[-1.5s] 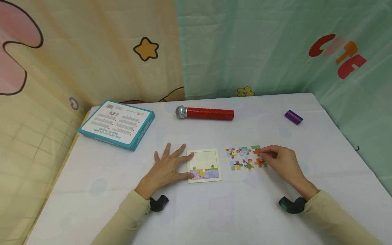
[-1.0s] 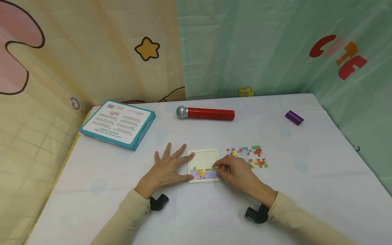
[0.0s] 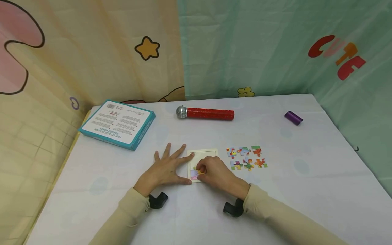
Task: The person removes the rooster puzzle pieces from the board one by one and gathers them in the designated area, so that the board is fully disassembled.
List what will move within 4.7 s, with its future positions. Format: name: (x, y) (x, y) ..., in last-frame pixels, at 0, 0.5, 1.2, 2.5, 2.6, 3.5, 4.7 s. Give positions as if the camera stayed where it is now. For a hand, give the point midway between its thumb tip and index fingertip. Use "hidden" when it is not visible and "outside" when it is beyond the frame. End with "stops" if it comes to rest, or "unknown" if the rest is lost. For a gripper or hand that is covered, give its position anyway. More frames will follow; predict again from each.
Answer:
purple and pink corner puzzle piece: (194, 174) (195, 175) (224, 178) (239, 180) (239, 180) hidden hidden
right hand: (197, 175) (196, 173) (226, 176) (241, 177) (241, 177) (219, 172) (208, 174)

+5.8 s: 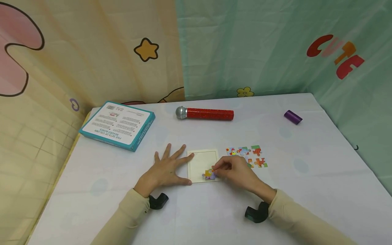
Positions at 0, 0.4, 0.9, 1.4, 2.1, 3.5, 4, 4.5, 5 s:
yellow and purple edge puzzle piece: (209, 174) (230, 174) (251, 176) (252, 178) (252, 179) hidden hidden (252, 179) (252, 179)
green and purple corner puzzle piece: (214, 172) (214, 172) (214, 172) (214, 172) (214, 172) (213, 173) (214, 172) (237, 173) (267, 176)
right hand: (214, 173) (235, 172) (255, 173) (256, 176) (256, 176) (213, 169) (213, 169) (236, 169) (264, 169)

